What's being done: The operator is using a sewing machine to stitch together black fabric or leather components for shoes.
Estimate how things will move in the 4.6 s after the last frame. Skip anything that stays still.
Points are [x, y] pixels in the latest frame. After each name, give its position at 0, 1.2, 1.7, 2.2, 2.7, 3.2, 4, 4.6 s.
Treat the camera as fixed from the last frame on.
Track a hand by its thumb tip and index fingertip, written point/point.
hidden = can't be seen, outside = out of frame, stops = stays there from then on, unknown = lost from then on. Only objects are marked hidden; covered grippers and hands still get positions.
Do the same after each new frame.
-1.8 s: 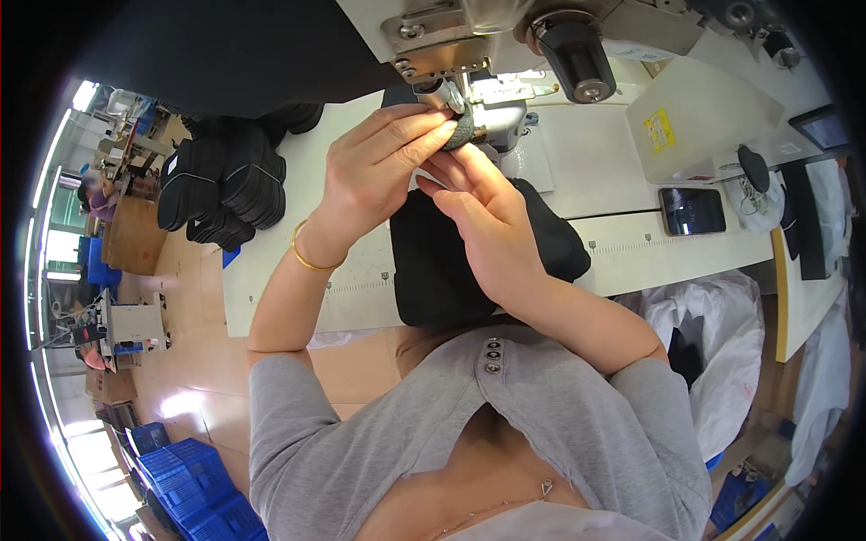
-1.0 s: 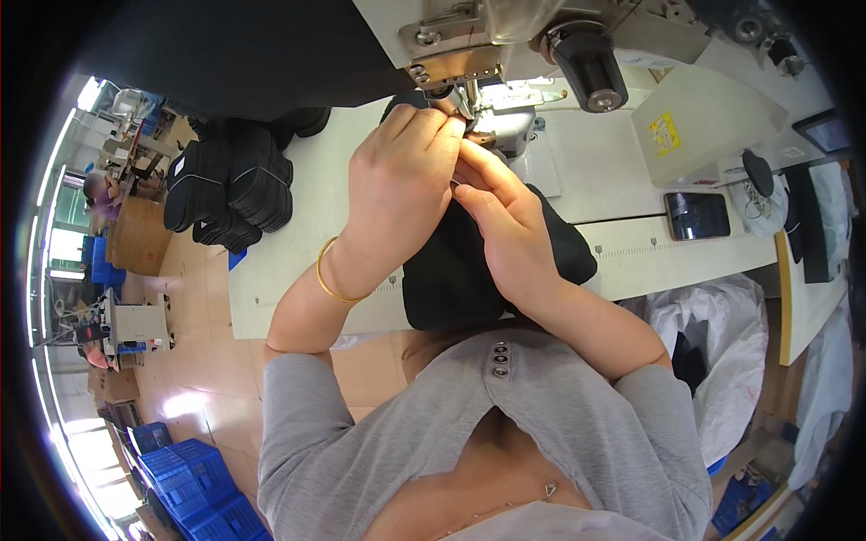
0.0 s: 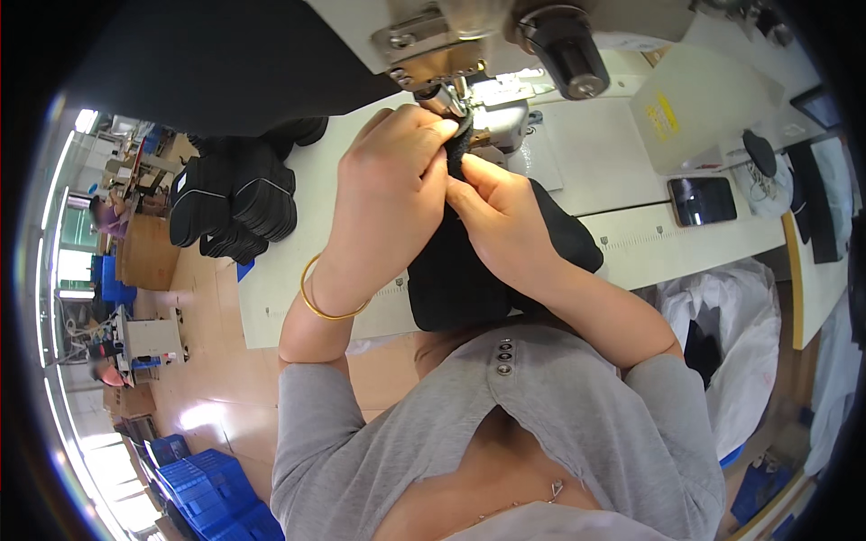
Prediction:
black fabric piece: [456, 151] [417, 156] [402, 142] [410, 134] [402, 132] [388, 115] [382, 134] [426, 123]
left hand: [435, 148]/[448, 126] [458, 199]/[479, 165] [459, 168]/[473, 139] [456, 173]/[468, 148] [449, 185]/[462, 149] [436, 167]/[449, 131] [450, 159]/[448, 143] [417, 155]/[431, 113]
right hand: [445, 184]/[462, 202] [491, 195]/[466, 185] [488, 170]/[458, 159] [480, 165]/[455, 167] [476, 179]/[450, 179] [450, 180]/[429, 138] [458, 186]/[436, 137] [456, 178]/[440, 139]

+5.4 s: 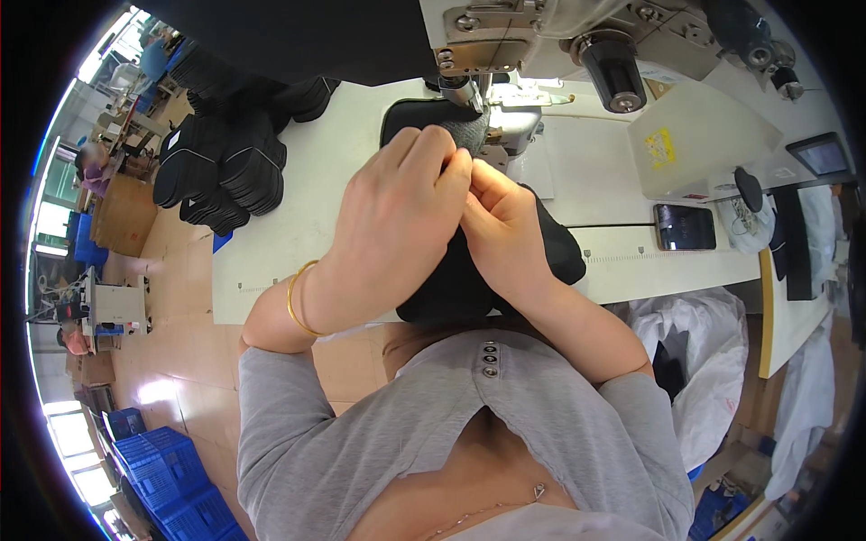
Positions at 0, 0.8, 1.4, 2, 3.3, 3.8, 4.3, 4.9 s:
black fabric piece: [430, 124] [427, 107] [429, 140] hidden hidden hidden hidden hidden
black fabric piece: [452, 281] [452, 281] [452, 281] [446, 254] [415, 181] [444, 134] [445, 133] [458, 114]
left hand: [443, 192]/[454, 161] [472, 174]/[483, 147] [406, 109]/[411, 90] [447, 254]/[415, 188] [396, 159]/[390, 134] [431, 90]/[425, 77] [429, 93]/[415, 79] [444, 167]/[471, 141]
right hand: [448, 186]/[433, 182] [476, 168]/[457, 165] [495, 168]/[473, 159] [531, 226]/[548, 202] [499, 216]/[492, 206] [500, 154]/[482, 163] [486, 153]/[471, 160] [477, 190]/[451, 152]

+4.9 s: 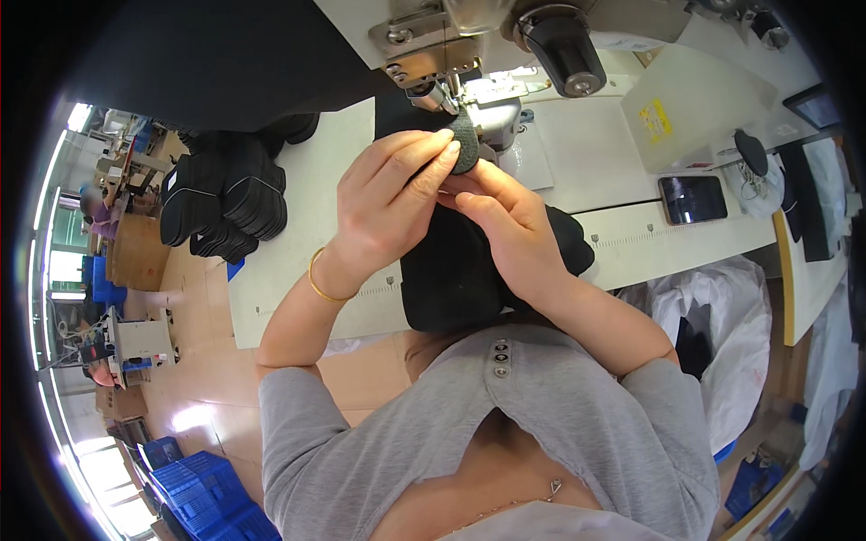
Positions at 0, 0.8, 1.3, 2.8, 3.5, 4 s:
black fabric piece: [422, 124] [417, 115] [396, 106] [450, 153] [417, 149] [404, 138]
left hand: [432, 173]/[452, 144] [423, 167]/[440, 139] [431, 153]/[445, 120] [438, 154]/[446, 134] [454, 198]/[475, 165] [453, 180]/[472, 149]
right hand: [466, 193]/[436, 156] [448, 192]/[426, 141] [441, 185]/[425, 128] [447, 182]/[459, 208] [485, 192]/[462, 185] [487, 170]/[460, 167]

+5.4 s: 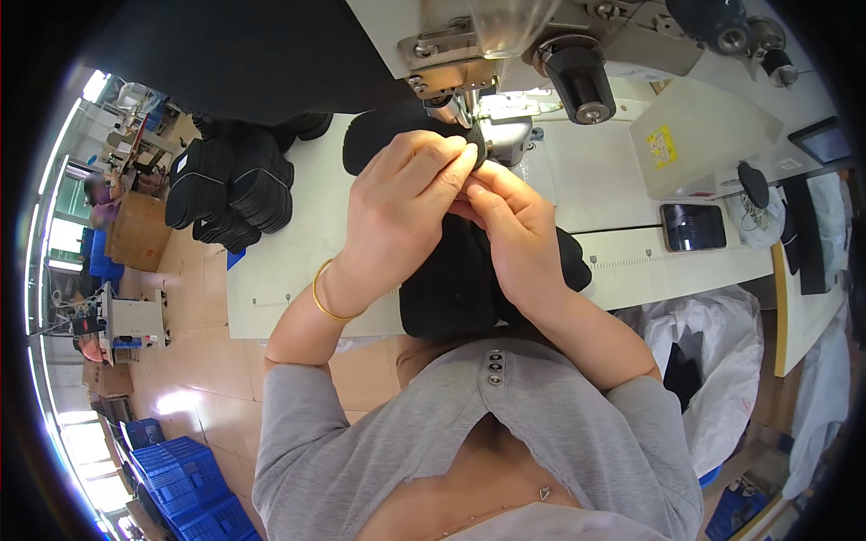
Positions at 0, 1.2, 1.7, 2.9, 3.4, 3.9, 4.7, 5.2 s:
black fabric piece: [399, 130] [421, 111] [444, 132] [411, 129] [438, 169] [426, 108] hidden hidden
black fabric piece: [447, 281] [447, 281] [447, 281] [447, 281] [447, 281] [447, 281] [408, 284] [394, 241]
left hand: [449, 187]/[464, 150] [449, 161]/[458, 139] [422, 152]/[434, 120] [463, 193]/[471, 157] [398, 167]/[384, 126] [409, 88]/[409, 75] [444, 258]/[426, 212] [400, 216]/[395, 191]
right hand: [476, 184]/[446, 163] [458, 191]/[443, 147] [461, 188]/[449, 150] [472, 190]/[450, 174] [480, 184]/[457, 165] [517, 246]/[541, 205] [574, 211]/[572, 185] [496, 248]/[487, 242]

